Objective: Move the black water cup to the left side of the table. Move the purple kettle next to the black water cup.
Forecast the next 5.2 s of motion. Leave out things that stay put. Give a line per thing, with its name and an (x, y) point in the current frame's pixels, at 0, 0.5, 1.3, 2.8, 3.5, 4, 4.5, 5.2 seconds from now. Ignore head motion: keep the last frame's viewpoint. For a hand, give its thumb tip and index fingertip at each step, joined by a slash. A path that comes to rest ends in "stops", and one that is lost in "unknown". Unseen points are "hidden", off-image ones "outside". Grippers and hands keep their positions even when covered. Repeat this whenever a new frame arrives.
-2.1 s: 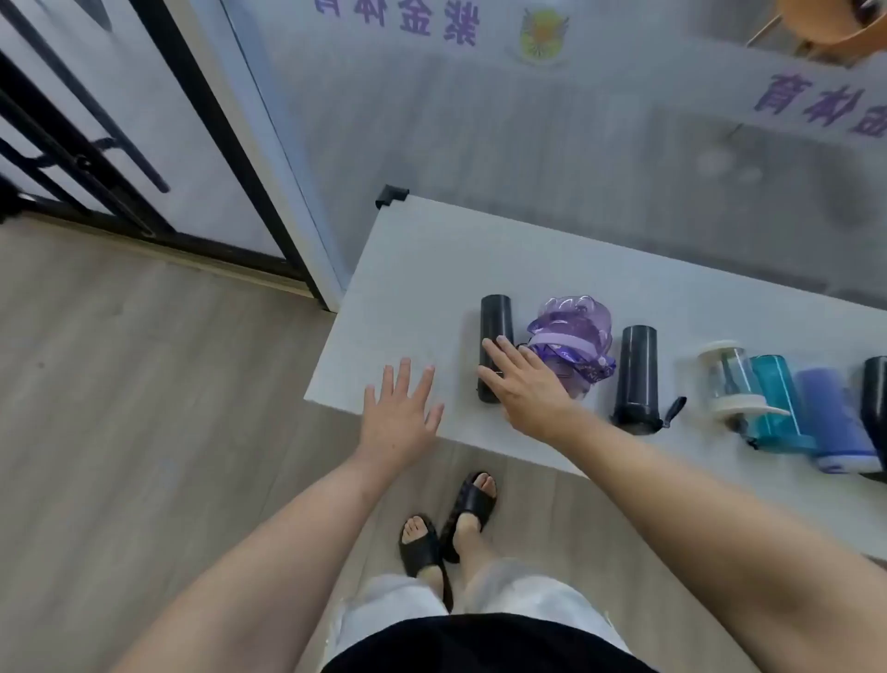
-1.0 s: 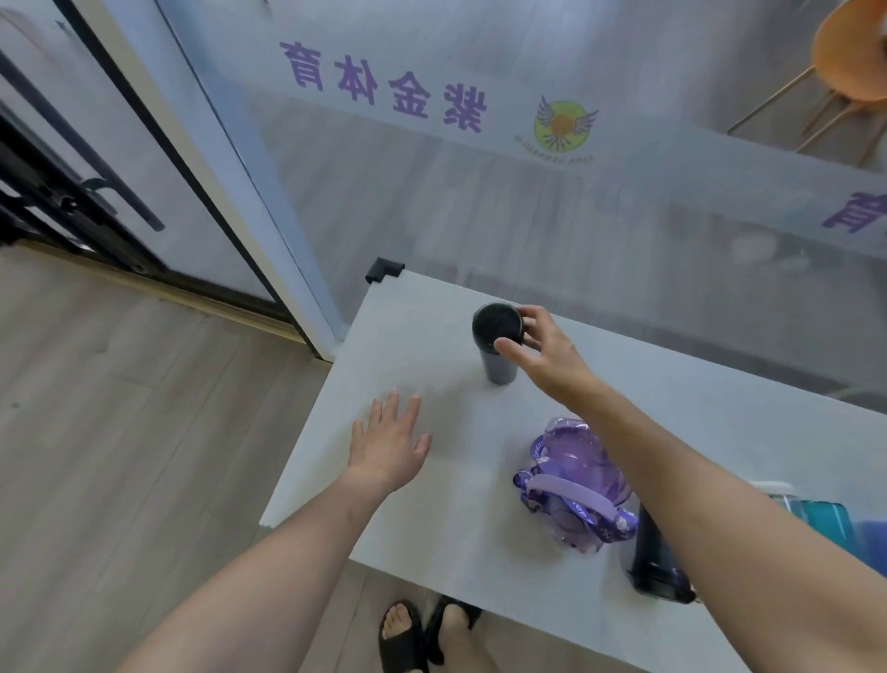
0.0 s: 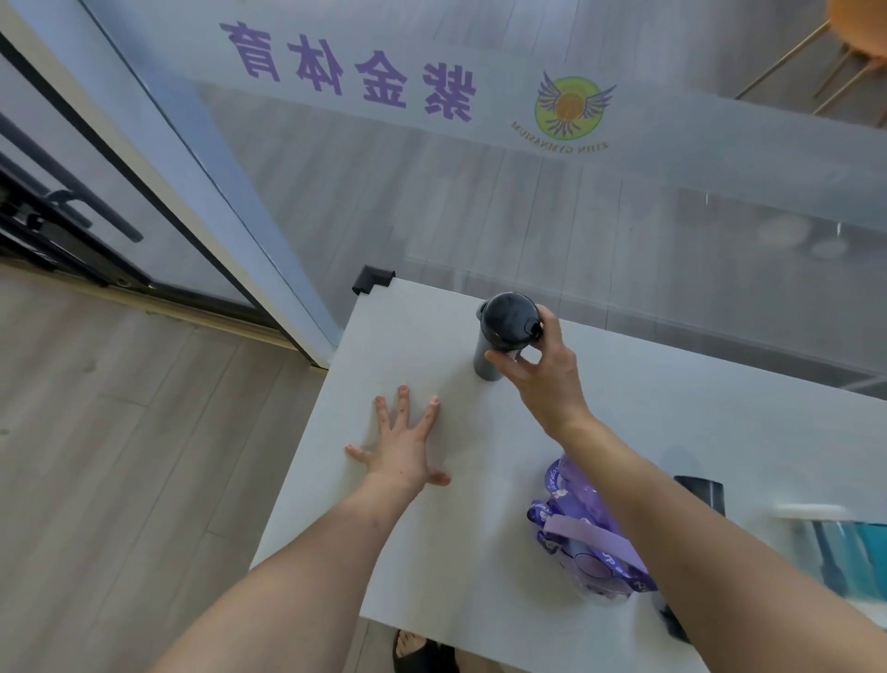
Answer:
black water cup: (502, 334) (479, 296) stops
purple kettle with strap: (589, 534) (589, 534) (589, 534) (583, 489) (589, 422) (583, 425) (580, 404) (574, 384)
left hand: (449, 480)/(434, 397) (446, 479)/(434, 396) (445, 478)/(435, 395) (481, 518)/(478, 439) (480, 516)/(479, 437) (481, 517)/(480, 437) (481, 516)/(480, 438) (493, 490)/(479, 407)
right hand: (491, 356)/(521, 312) (471, 310)/(496, 269) (471, 310)/(492, 267) (623, 445)/(613, 437) (655, 400)/(655, 370) (594, 433)/(602, 362) (579, 393)/(610, 334) (576, 384)/(602, 319)

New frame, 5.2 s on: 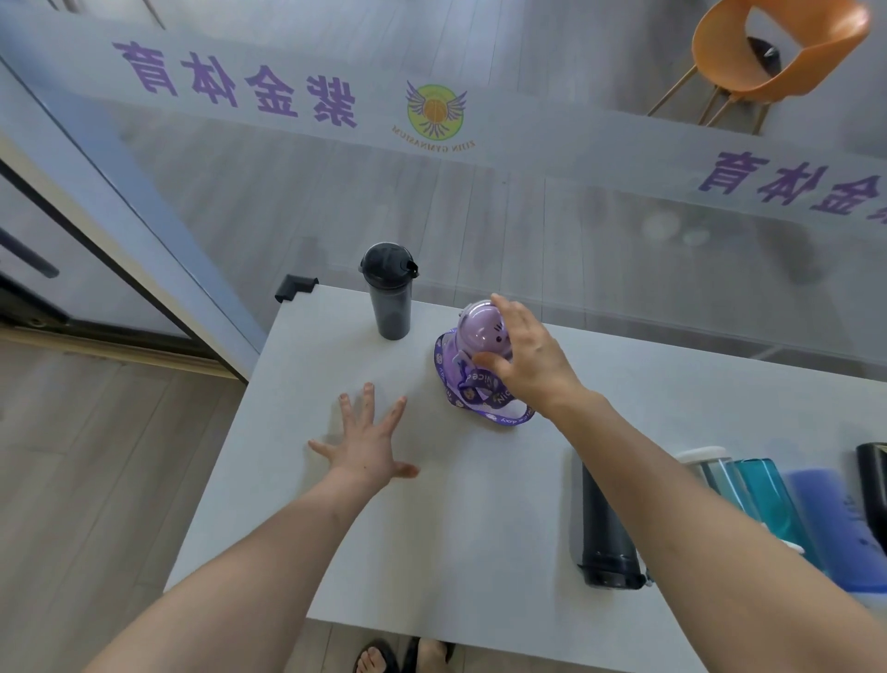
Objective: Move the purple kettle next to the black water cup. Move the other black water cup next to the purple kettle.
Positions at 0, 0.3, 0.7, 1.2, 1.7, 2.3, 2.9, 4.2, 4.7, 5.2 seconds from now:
purple kettle with strap: (480, 359) (471, 335) (473, 336) (476, 335) (476, 335) (483, 329) stops
black water cup with wrist strap: (607, 525) (607, 525) (607, 525) (607, 525) (607, 525) (607, 525) (607, 525) (607, 525) (642, 409) (644, 400)
left hand: (418, 473)/(401, 396) (415, 472)/(402, 395) (416, 470)/(403, 394) (416, 470)/(402, 394) (417, 470)/(402, 394) (415, 470)/(402, 394) (416, 470)/(403, 394) (514, 546)/(511, 468) (532, 526)/(524, 451) (536, 505)/(522, 442)
right hand: (478, 358)/(496, 298) (470, 326)/(486, 269) (473, 327)/(485, 266) (475, 324)/(492, 266) (472, 325)/(497, 264) (485, 297)/(505, 269) (485, 298)/(507, 269) (605, 578)/(582, 511) (645, 370)/(624, 378) (666, 357)/(649, 372)

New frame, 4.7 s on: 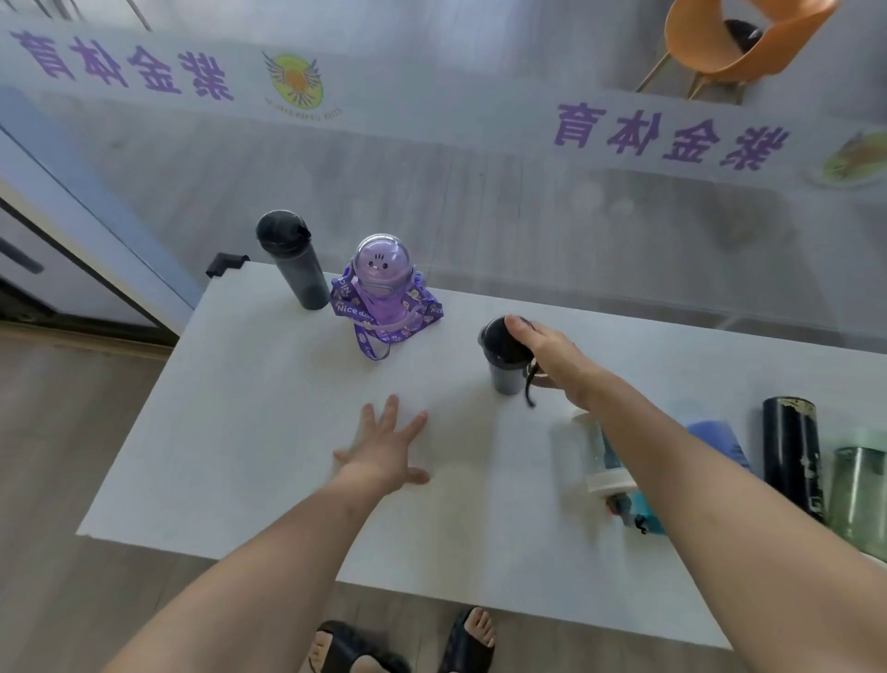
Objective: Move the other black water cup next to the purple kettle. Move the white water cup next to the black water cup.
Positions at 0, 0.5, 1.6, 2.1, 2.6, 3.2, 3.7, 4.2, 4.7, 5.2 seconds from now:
black water cup with wrist strap: (507, 355) (512, 348) (489, 292) (487, 289) stops
white water cup with straw: (607, 461) (607, 461) (607, 461) (607, 461) (607, 461) (607, 461) (607, 461) (605, 440) (601, 428) (600, 363)
left hand: (426, 476)/(425, 409) (434, 458)/(426, 401) (447, 460)/(439, 391) (446, 459)/(439, 390) (446, 460)/(439, 390) (445, 462)/(439, 392) (451, 465)/(444, 398) (481, 502)/(504, 430) stops
right hand: (507, 318)/(500, 330) (528, 305)/(525, 324) (478, 300)/(502, 261) (476, 297)/(500, 256) (477, 292)/(502, 251) (485, 302)/(525, 237) (587, 432)/(586, 403) (622, 485)/(589, 434) (621, 472)/(584, 429) (614, 334)/(603, 349)

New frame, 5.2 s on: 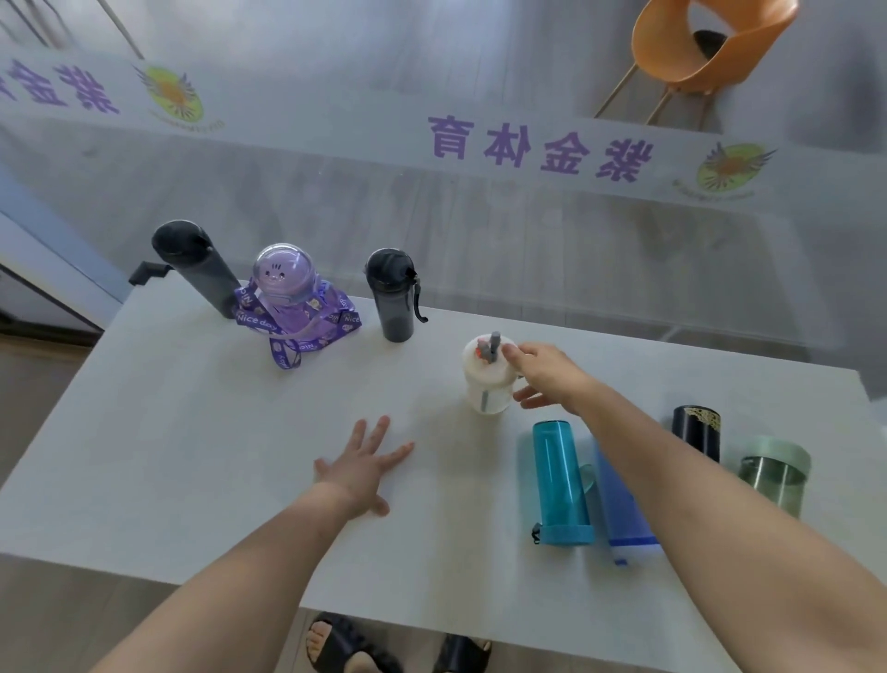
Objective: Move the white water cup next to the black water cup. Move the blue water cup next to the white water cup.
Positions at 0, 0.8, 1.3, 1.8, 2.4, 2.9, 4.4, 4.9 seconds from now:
white water cup with straw: (489, 373) (480, 381) (488, 378) (474, 334) (471, 321) stops
teal blue water cup: (560, 482) (560, 482) (560, 482) (560, 482) (560, 482) (560, 482) (581, 385) (579, 381)
left hand: (378, 509)/(410, 440) (379, 509)/(411, 441) (410, 483)/(412, 417) (418, 486)/(421, 413) (418, 485)/(420, 412) (418, 485)/(421, 412) (474, 487)/(471, 416) (485, 477)/(475, 402)
right hand: (507, 344)/(503, 359) (489, 391)/(481, 325) (469, 392)/(517, 346) (469, 345)/(488, 310) (471, 329)/(494, 291) (469, 327)/(498, 290) (592, 361)/(583, 368) (560, 394)/(600, 353)

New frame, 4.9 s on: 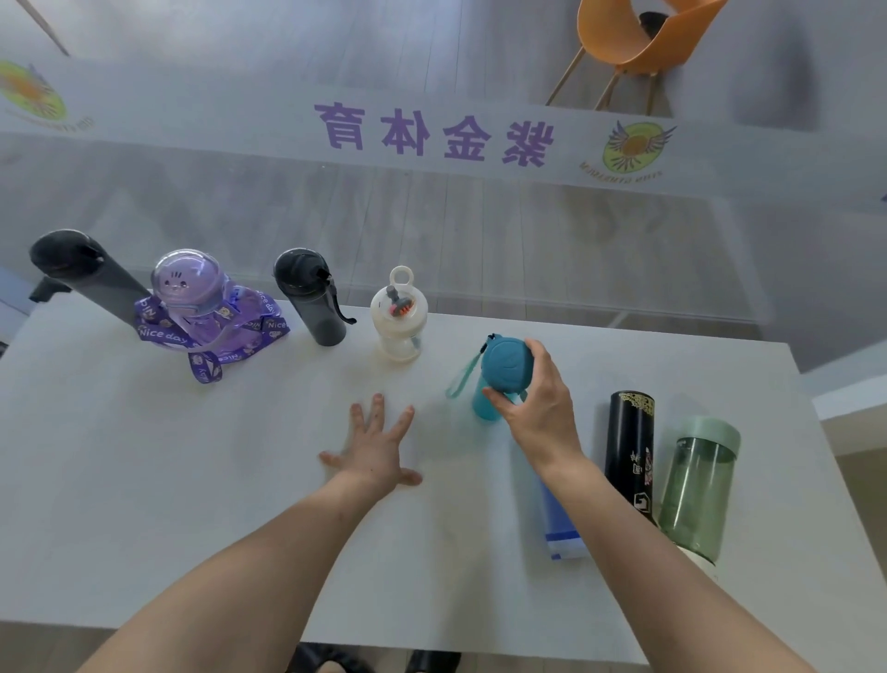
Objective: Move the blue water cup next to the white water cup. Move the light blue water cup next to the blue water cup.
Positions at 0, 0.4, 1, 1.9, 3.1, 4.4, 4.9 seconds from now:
teal blue water cup: (502, 376) (486, 326) stops
light blue water cup: (561, 513) (561, 513) (561, 513) (561, 513) (616, 396) (580, 327) (579, 325)
left hand: (420, 480)/(409, 403) (418, 480)/(410, 403) (419, 479)/(411, 404) (420, 474)/(417, 411) (487, 523)/(487, 453) (510, 492)/(503, 422) (510, 491)/(503, 421)
right hand: (485, 391)/(524, 345) (478, 341)/(503, 291) (488, 340)/(508, 285) (532, 387)/(535, 361) (600, 369)/(588, 385) (562, 343)/(590, 304) (566, 341)/(596, 304)

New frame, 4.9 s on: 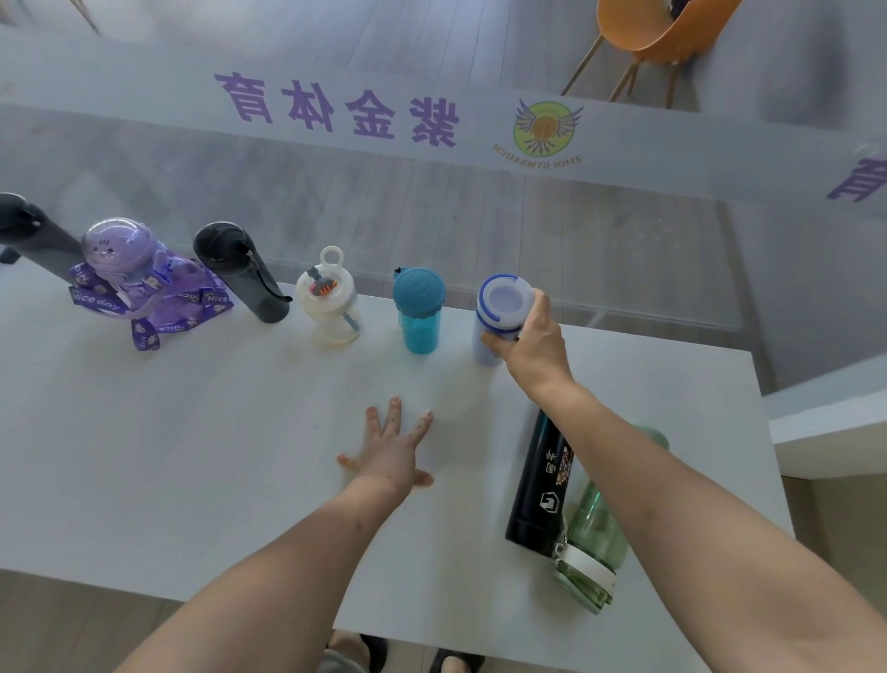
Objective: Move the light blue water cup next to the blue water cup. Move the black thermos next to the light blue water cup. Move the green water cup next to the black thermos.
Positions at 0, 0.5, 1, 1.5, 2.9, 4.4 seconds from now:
black thermos with gold pattern: (543, 479) (543, 479) (543, 479) (534, 456) (593, 330) (590, 329)
left hand: (426, 480)/(430, 409) (425, 480)/(429, 410) (448, 498)/(447, 419) (456, 500)/(449, 419) (494, 485)/(492, 412) (494, 507)/(498, 435)
right hand: (484, 331)/(521, 295) (488, 355)/(545, 307) (566, 479)/(515, 464) (544, 482)/(522, 433) (569, 353)/(602, 321) (632, 551)/(585, 494)

